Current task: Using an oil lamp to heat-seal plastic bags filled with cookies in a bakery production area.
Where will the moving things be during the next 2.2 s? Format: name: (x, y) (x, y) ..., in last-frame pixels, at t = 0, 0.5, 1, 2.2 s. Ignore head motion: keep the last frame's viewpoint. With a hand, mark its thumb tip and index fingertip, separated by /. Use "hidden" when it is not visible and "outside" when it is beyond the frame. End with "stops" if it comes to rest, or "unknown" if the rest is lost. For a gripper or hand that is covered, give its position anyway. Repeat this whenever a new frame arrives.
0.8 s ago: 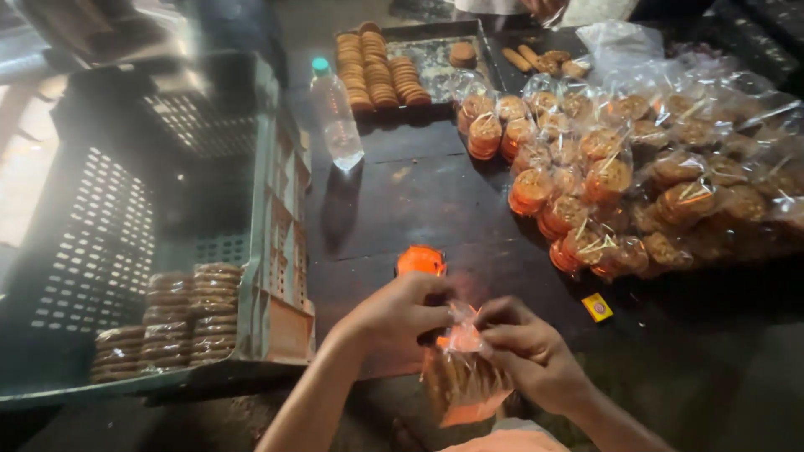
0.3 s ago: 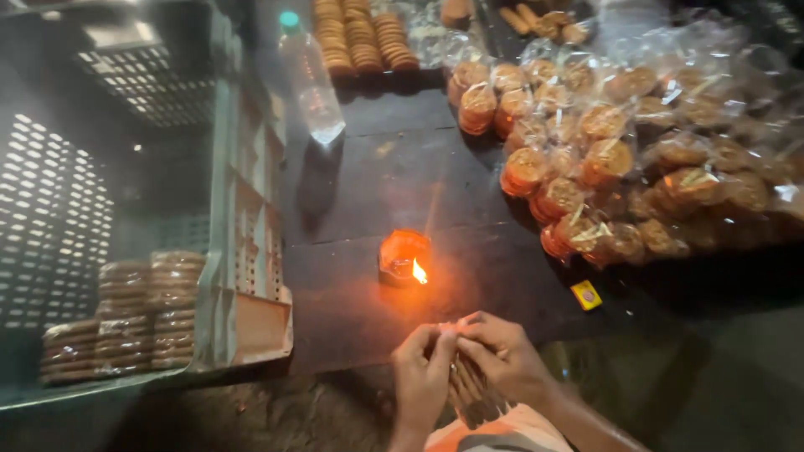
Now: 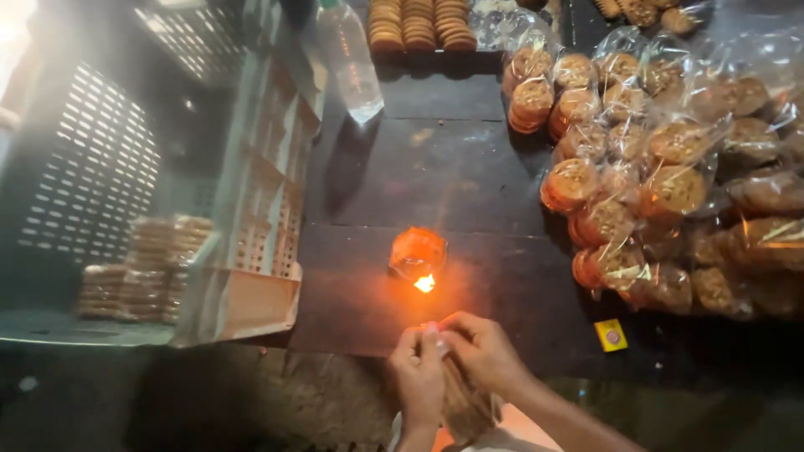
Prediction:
clear plastic bag of cookies: (462, 395) (466, 364) (442, 358) (459, 367)
left hand: (435, 328)/(441, 337) (446, 317)/(434, 317) (424, 316)/(408, 307) (453, 338)/(444, 311)
right hand: (447, 331)/(442, 333) (451, 313)/(444, 320) (435, 308)/(439, 312) (495, 363)/(458, 354)

